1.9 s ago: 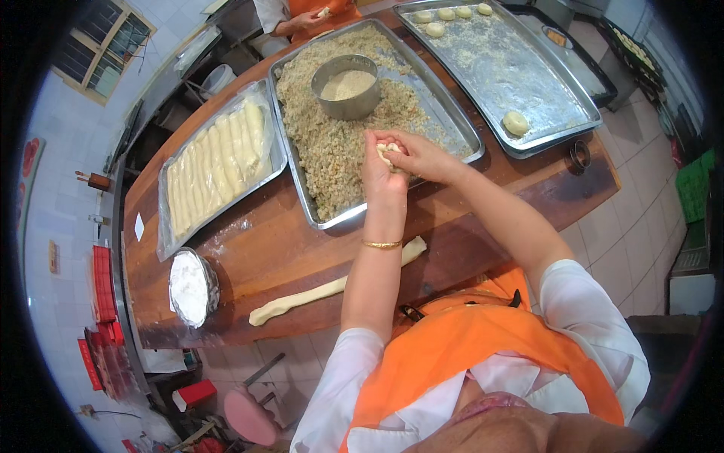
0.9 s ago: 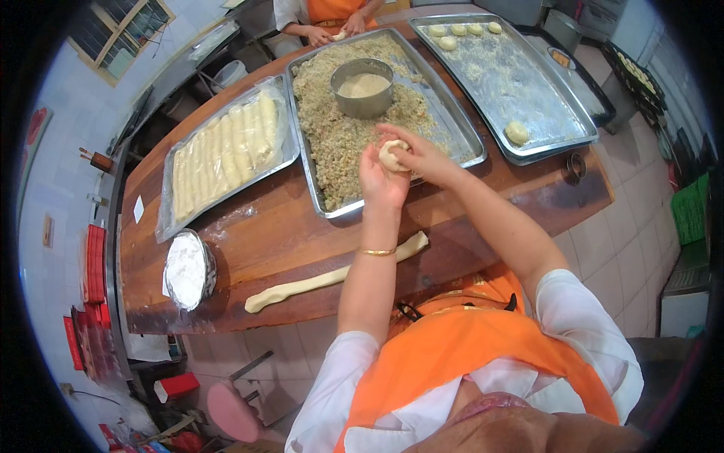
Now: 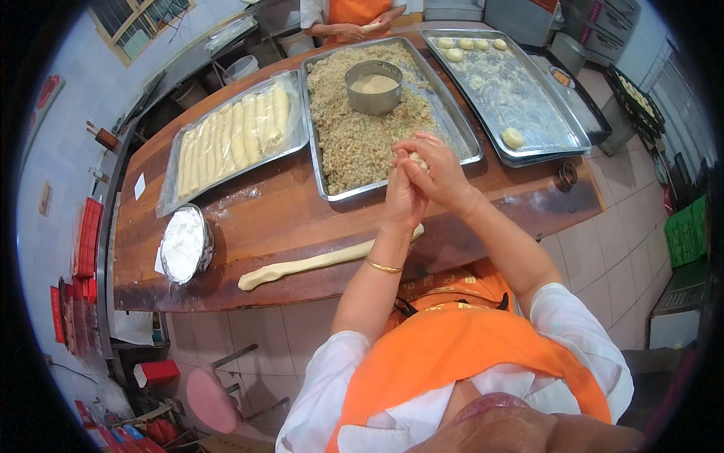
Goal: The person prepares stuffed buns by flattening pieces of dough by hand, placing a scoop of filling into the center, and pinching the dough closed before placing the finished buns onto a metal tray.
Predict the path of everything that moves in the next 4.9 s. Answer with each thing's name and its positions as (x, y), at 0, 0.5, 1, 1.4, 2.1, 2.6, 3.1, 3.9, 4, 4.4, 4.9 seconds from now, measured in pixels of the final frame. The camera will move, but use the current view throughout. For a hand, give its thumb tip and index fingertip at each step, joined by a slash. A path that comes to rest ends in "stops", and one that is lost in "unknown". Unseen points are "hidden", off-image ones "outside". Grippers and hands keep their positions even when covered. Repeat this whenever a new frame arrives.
stuffed dough bun: (417, 163) (431, 179) (437, 180) (443, 187) (449, 196) (450, 201) (452, 205) (441, 202) stops
left hand: (396, 154)/(415, 142) (405, 162)/(429, 157) (411, 176)/(441, 169) (414, 179)/(443, 174) (438, 188)/(452, 181) (435, 195)/(452, 183) (444, 203)/(451, 191) (419, 184)/(444, 184) (409, 183)/(437, 182) (408, 184)/(436, 181) (416, 187)/(438, 188)
right hand: (400, 170)/(400, 145) (415, 165)/(409, 141) (425, 168)/(410, 162) (433, 169)/(411, 169) (452, 174)/(418, 183) (464, 172)/(416, 184) (464, 176)/(417, 196) (443, 185)/(453, 181) (449, 186)/(457, 182) (451, 196)/(453, 189) (453, 201)/(456, 195)

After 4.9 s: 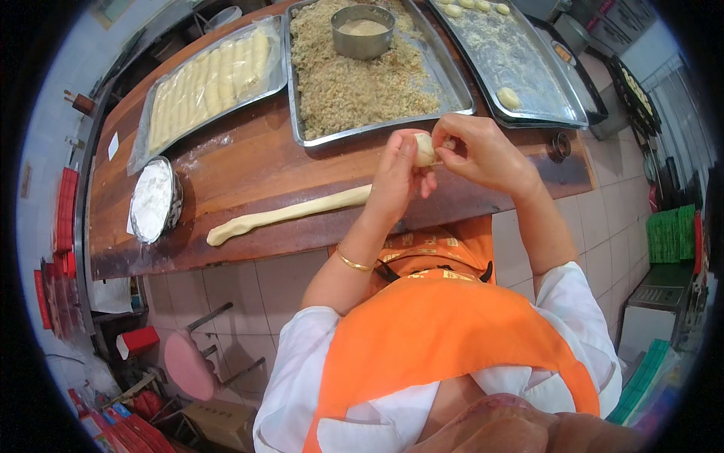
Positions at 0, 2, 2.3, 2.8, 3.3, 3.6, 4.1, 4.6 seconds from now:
stuffed dough bun: (423, 149) (432, 201) (429, 196) (428, 180) (441, 169) (535, 102) (523, 103) (533, 103)
small dough scrap: (449, 145) (489, 167) stops
left hand: (402, 133)/(426, 138) (458, 171)/(465, 143) (454, 169)/(460, 140) (436, 180)/(430, 163) (413, 153)/(434, 156) (399, 160)/(412, 159) (388, 173)/(398, 170) (365, 192)/(363, 165)
right hand: (443, 151)/(447, 145) (503, 174)/(505, 163) (504, 178)/(504, 168) (465, 185)/(463, 166) (450, 179)/(450, 143) (529, 110)/(537, 91) (524, 113)/(523, 92) (487, 136)/(485, 130)

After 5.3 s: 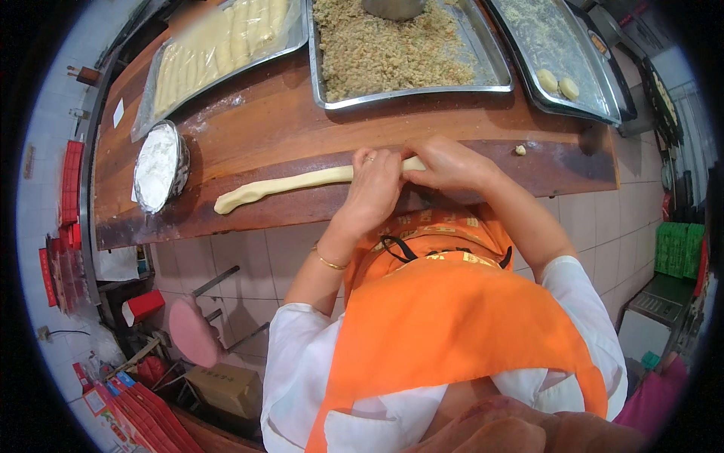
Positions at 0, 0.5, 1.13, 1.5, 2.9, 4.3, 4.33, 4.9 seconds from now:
long dough rope: (317, 178) (322, 176) (304, 179) (298, 183) stops
dough piece for a bun: hidden hidden (444, 155) (464, 169) (450, 188) (340, 109) (346, 111) (474, 116)
left hand: (396, 176)/(404, 159) (396, 168)/(396, 165) (415, 171)/(415, 131) (456, 172)/(456, 158) (482, 162)/(494, 126) (345, 120)/(338, 114) (351, 122)/(345, 114) (474, 128)/(475, 119)
right hand: (411, 175)/(405, 157) (411, 173)/(415, 170) (443, 162)/(436, 156) (469, 177)/(466, 165) (530, 149)/(529, 138) (524, 171)/(519, 165) (524, 170)/(518, 165) (531, 178)/(526, 172)

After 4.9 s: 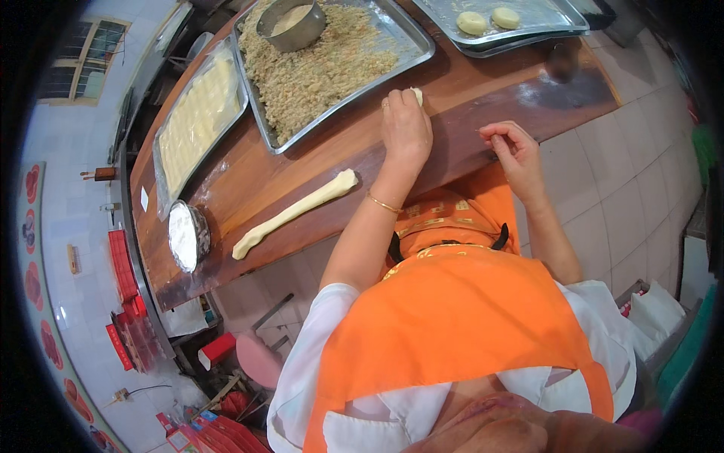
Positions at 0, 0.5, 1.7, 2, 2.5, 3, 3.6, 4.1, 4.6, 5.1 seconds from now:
dough piece for a bun: (414, 97) hidden (352, 153) (341, 165) (345, 156) (340, 149) (336, 128) (344, 78) (343, 71) (328, 69)
handful of filling: hidden hidden hidden hidden hidden (361, 42) (370, 26) (339, 32) (338, 63) (335, 69)
left hand: (420, 110)/(416, 101) (451, 107)/(453, 97) (334, 144)/(337, 130) (323, 157)/(328, 142) (324, 147)/(333, 130) (326, 141)/(334, 124) (318, 120)/(325, 107) (320, 69)/(334, 60) (321, 59)/(333, 51) (323, 61)/(330, 52)
right hand: (495, 137)/(486, 132) (503, 135)/(494, 132) (398, 64)/(396, 51) (344, 66)/(333, 46) (357, 55)/(361, 50) (342, 20)/(354, 37) (362, 0)/(357, 20) (330, 31)/(327, 33) (339, 58)/(328, 47) (334, 67)/(326, 59)

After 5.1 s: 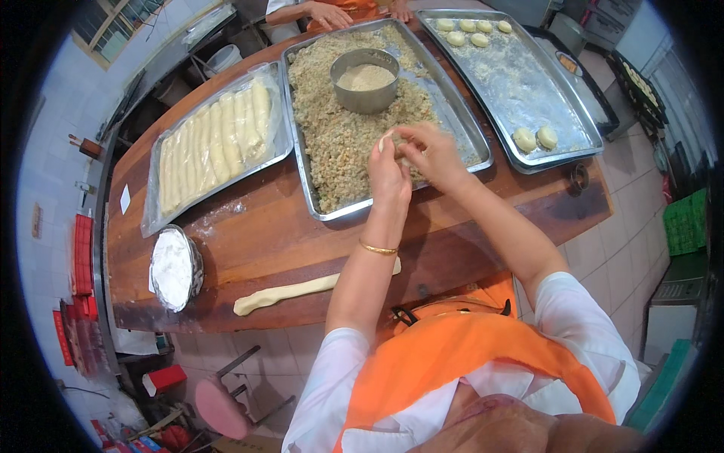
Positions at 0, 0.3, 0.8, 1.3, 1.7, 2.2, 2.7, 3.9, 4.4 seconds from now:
dough piece for a bun: (393, 146) (390, 145) (386, 152) (398, 156) (395, 163) (407, 191) (433, 202) (426, 167) (370, 114)
handful of filling: (399, 148) (395, 149) (388, 150) (398, 157) (397, 162) (408, 192) (436, 202) (426, 164) hidden
left hand: (387, 135)/(395, 127) (384, 138)/(394, 129) (361, 135)/(382, 126) (376, 134)/(390, 137) (372, 143)/(389, 141) (376, 160)/(395, 169) (418, 178)/(439, 169) (394, 150)/(430, 148) (355, 105)/(373, 110)
right hand: (403, 148)/(399, 138) (401, 154)/(397, 142) (415, 124)/(415, 110) (395, 158)/(385, 132) (408, 141)/(407, 123) (413, 204)/(403, 162) (436, 204)/(428, 160) (404, 185)/(400, 145) (411, 109)/(405, 95)

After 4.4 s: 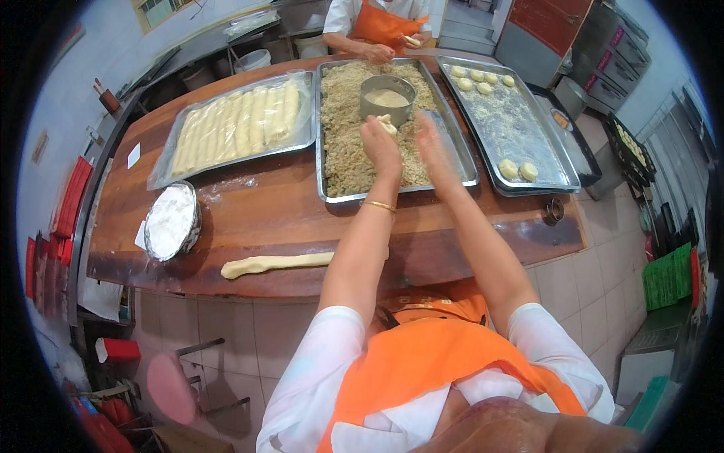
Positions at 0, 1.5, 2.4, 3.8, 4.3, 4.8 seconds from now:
dough piece for a bun: (386, 126) (452, 205) (452, 211) (453, 223) (434, 217) (431, 216)
left hand: (376, 115)/(388, 124) (431, 193)/(452, 192) (434, 204)/(451, 195) (439, 214)/(457, 215) (423, 199)/(439, 197) (414, 203)/(436, 205)
right hand: (420, 125)/(416, 117) (445, 189)/(423, 191) (463, 197)/(430, 191) (459, 209)/(435, 202) (452, 213)/(458, 209) (453, 219)/(457, 212)

